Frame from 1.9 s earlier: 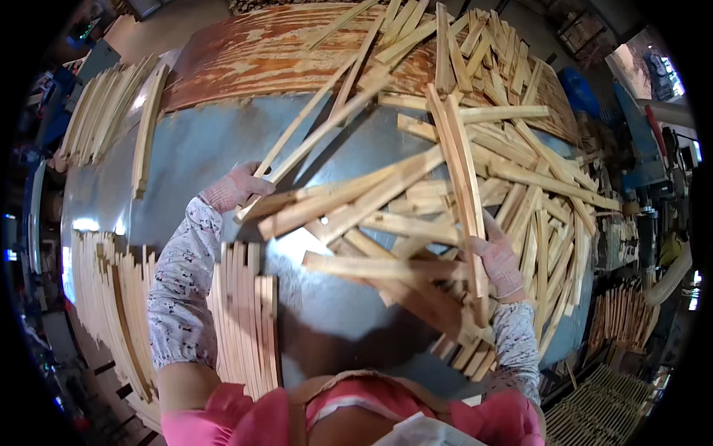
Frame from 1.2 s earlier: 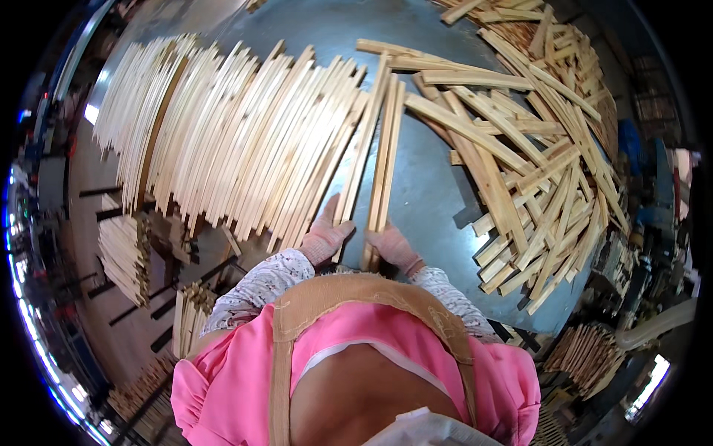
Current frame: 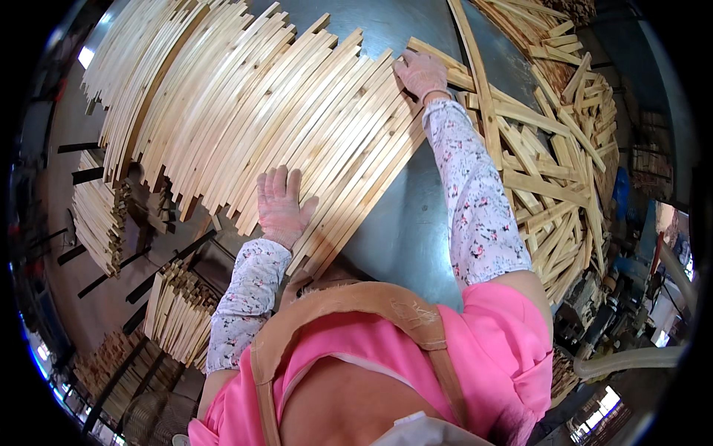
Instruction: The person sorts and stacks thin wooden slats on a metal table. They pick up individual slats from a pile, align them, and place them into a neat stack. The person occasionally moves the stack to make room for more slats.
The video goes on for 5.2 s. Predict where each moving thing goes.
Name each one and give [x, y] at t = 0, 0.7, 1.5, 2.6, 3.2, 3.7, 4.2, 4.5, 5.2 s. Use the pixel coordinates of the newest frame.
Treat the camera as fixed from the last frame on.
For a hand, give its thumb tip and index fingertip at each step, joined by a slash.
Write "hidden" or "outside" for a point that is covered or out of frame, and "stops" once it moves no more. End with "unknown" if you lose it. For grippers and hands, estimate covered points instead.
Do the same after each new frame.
flat wooden slat: hidden hidden hidden [262, 130] [448, 248] [481, 302] [460, 263] [381, 184] [429, 229]
pair of wooden slats: hidden hidden hidden [325, 187] [463, 366] [419, 346] hidden hidden hidden
flat wooden slat: hidden hidden hidden hidden [318, 154] [318, 154] [318, 154] [318, 154] [307, 145]
left hand: [315, 201]/[295, 171] [306, 190]/[297, 173] [308, 190]/[299, 172] [248, 216]/[233, 189] [389, 269]/[407, 243] [422, 311]/[440, 298] [377, 295]/[383, 272] [335, 263]/[319, 229] [330, 224]/[326, 192]
right hand: [399, 63]/[406, 56] [396, 101]/[401, 98] [399, 117]/[423, 105] [331, 233]/[330, 221] [438, 364]/[439, 361] [406, 342]/[407, 339] [426, 316]/[430, 301] [343, 234]/[352, 218] [408, 257]/[417, 244]

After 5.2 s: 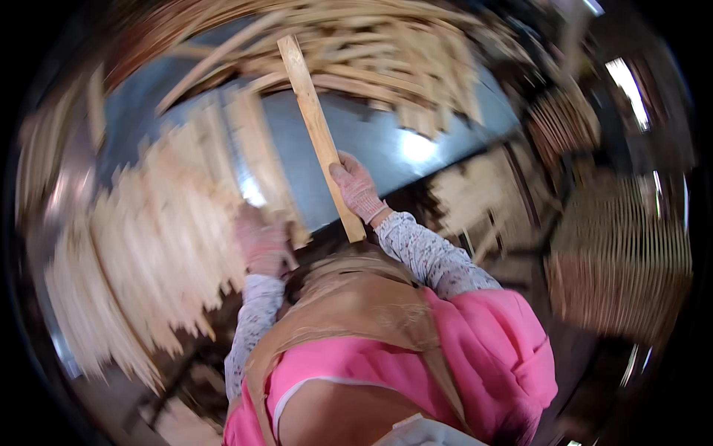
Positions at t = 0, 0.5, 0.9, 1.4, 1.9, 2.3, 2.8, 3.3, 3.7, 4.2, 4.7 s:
flat wooden slat: [321, 139] [489, 234] hidden hidden hidden hidden hidden hidden hidden hidden hidden
flat wooden slat: [215, 201] [209, 205] [218, 215] [234, 229] [120, 294] hidden hidden hidden hidden hidden hidden
wide batch of aligned slats: [206, 206] [206, 206] [206, 206] [206, 206] [206, 206] [212, 211] [219, 212] [236, 185] stops
long wooden slat: hidden hidden hidden hidden hidden hidden hidden hidden [197, 223] [186, 214] [194, 290]
left hand: [276, 215]/[250, 203] [221, 198]/[205, 201] [237, 243]/[223, 246] [242, 234]/[235, 229] [131, 306]/[127, 308] [126, 309]/[112, 305] [206, 323]/[205, 327] [184, 224]/[167, 231] [146, 171]/[143, 187] [176, 192]/[162, 197] [176, 265]/[176, 262]
right hand: [333, 165]/[332, 157] [482, 240]/[481, 241] [466, 232]/[465, 229] [286, 261]/[278, 249] [261, 166]/[268, 140] [267, 158]/[278, 156] [253, 157]/[259, 145] [254, 119]/[263, 112] stops

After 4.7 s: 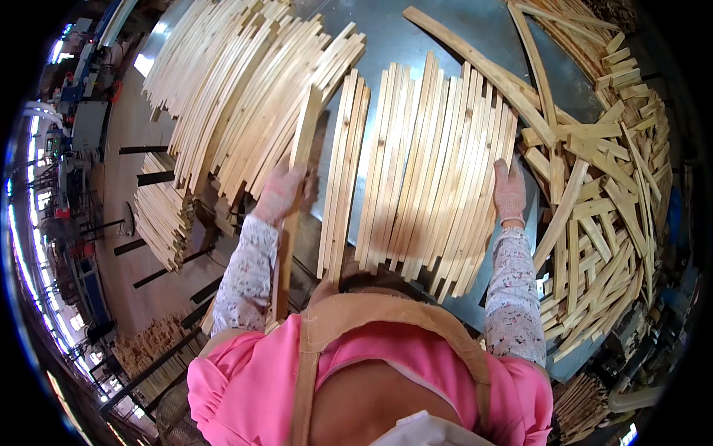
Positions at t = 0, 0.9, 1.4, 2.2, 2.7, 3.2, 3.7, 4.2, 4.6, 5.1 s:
wide batch of aligned slats: [423, 176] [418, 185] [482, 63] [395, 165] [389, 163] stops
flat wooden slat: hidden hidden hidden hidden hidden hidden [422, 144] [361, 154] [346, 142] [377, 173]
flat wooden slat: hidden hidden hidden hidden hidden hidden hidden [415, 205] [414, 172] [369, 193]
left hand: [306, 164]/[309, 156] [359, 152]/[344, 128] outside [293, 150]/[308, 132] [402, 244]/[394, 208] [401, 235]/[391, 204] [401, 209]/[400, 192] [354, 172]/[355, 163] [340, 148]/[347, 147] [371, 208]/[364, 184]
right hand: [501, 161]/[509, 154] [490, 164]/[500, 145] [665, 127]/[673, 102] [437, 251]/[448, 235] [465, 126]/[478, 119] [459, 121]/[475, 115] [473, 112]/[478, 103] [468, 126]/[482, 113] [403, 157]/[422, 146] [369, 186]/[371, 181]

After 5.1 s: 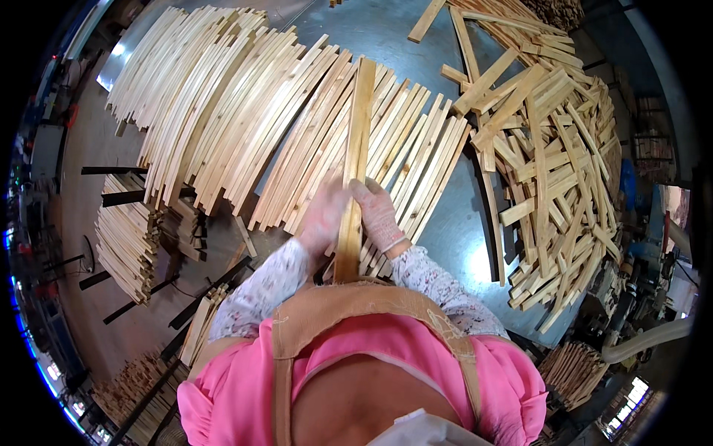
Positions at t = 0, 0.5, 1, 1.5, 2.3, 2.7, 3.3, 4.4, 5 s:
flat wooden slat: [356, 167] [293, 90] hidden hidden hidden hidden hidden hidden hidden
flat wooden slat: [354, 184] [571, 78] [563, 62] hidden hidden hidden hidden hidden hidden
thin wooden slat: hidden hidden [385, 179] [344, 136] [228, 102] [229, 104] [228, 92] hidden hidden
flat wooden slat: hidden hidden hidden hidden hidden [396, 179] [386, 111] [474, 36] [474, 36]
thin wooden slat: hidden hidden hidden hidden hidden hidden hidden [397, 154] [327, 136]
left hand: [355, 200]/[343, 180] [259, 160]/[246, 140] [256, 172]/[235, 150] [323, 136]/[312, 101] [214, 158]/[201, 155] [216, 166]/[204, 164] [194, 158]/[182, 151] [376, 214]/[368, 186] [342, 154]/[340, 143]
right hand: [352, 178]/[349, 177] [551, 77]/[560, 76] [405, 88]/[412, 83] [329, 118]/[337, 102] [424, 100]/[432, 91] [420, 90]/[427, 84] [387, 124]/[399, 114] [416, 105]/[432, 86] [400, 153]/[401, 134]

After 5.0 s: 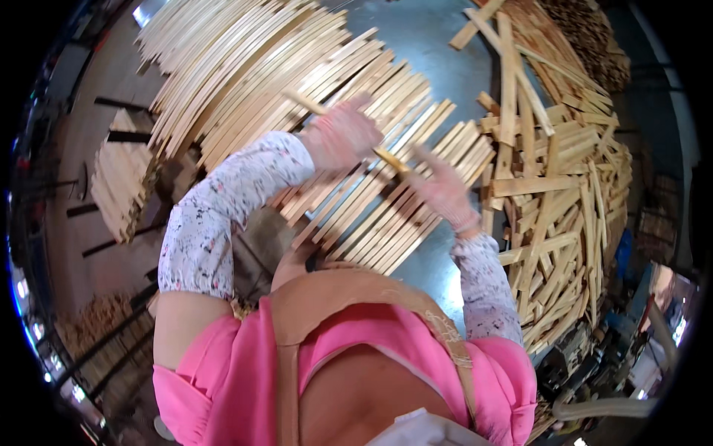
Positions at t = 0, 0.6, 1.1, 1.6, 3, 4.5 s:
wide batch of aligned slats: [379, 173] [359, 160] [327, 101] [311, 71] [311, 71] hidden
thin wooden slat: [345, 132] [229, 85] hidden hidden hidden hidden
bundle of aligned slats: [217, 67] [217, 67] [217, 67] [217, 67] [182, 23] [69, 143]
left hand: [356, 154]/[357, 142] [218, 106]/[213, 82] [202, 65]/[201, 47] [192, 46]/[193, 32] [189, 16]/[195, 9] [77, 159]/[74, 159]
right hand: [414, 169]/[421, 150] [390, 203]/[418, 189] [365, 134]/[383, 125] [340, 98]/[357, 96] [207, 35]/[235, 26] [82, 126]/[92, 109]

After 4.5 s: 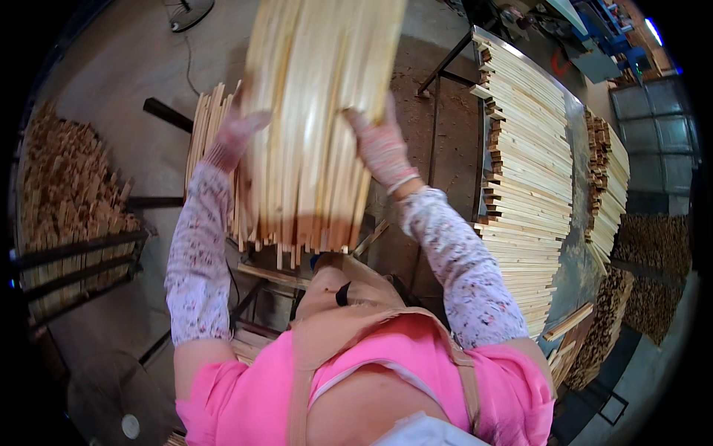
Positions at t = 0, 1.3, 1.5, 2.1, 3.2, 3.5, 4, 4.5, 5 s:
wide batch of aligned slats: hidden [481, 312] [479, 327] [479, 328] [555, 196] [518, 141] [505, 129] [528, 118] [528, 118]
bundle of aligned slats: [312, 123] [448, 275] [448, 275] [448, 275] hidden hidden hidden hidden hidden
small bundle of slats: [569, 321] [569, 321] [569, 321] [569, 321] [569, 321] [569, 321] [569, 321] [575, 320] [596, 261]
left hand: [267, 114]/[253, 84] [436, 265]/[432, 257] [426, 316]/[428, 301] [496, 296]/[510, 271] [569, 138]/[573, 123] [526, 71]/[517, 53] [532, 83]/[538, 67] [485, 271]/[509, 258] [480, 270]/[497, 258]
right hand: [344, 111]/[369, 94] [470, 374]/[466, 372] [474, 381]/[472, 379] [481, 377]/[486, 377] [568, 266]/[573, 264] [526, 182]/[532, 200] [542, 225]/[546, 228] [551, 324]/[549, 333] [589, 251]/[589, 259]

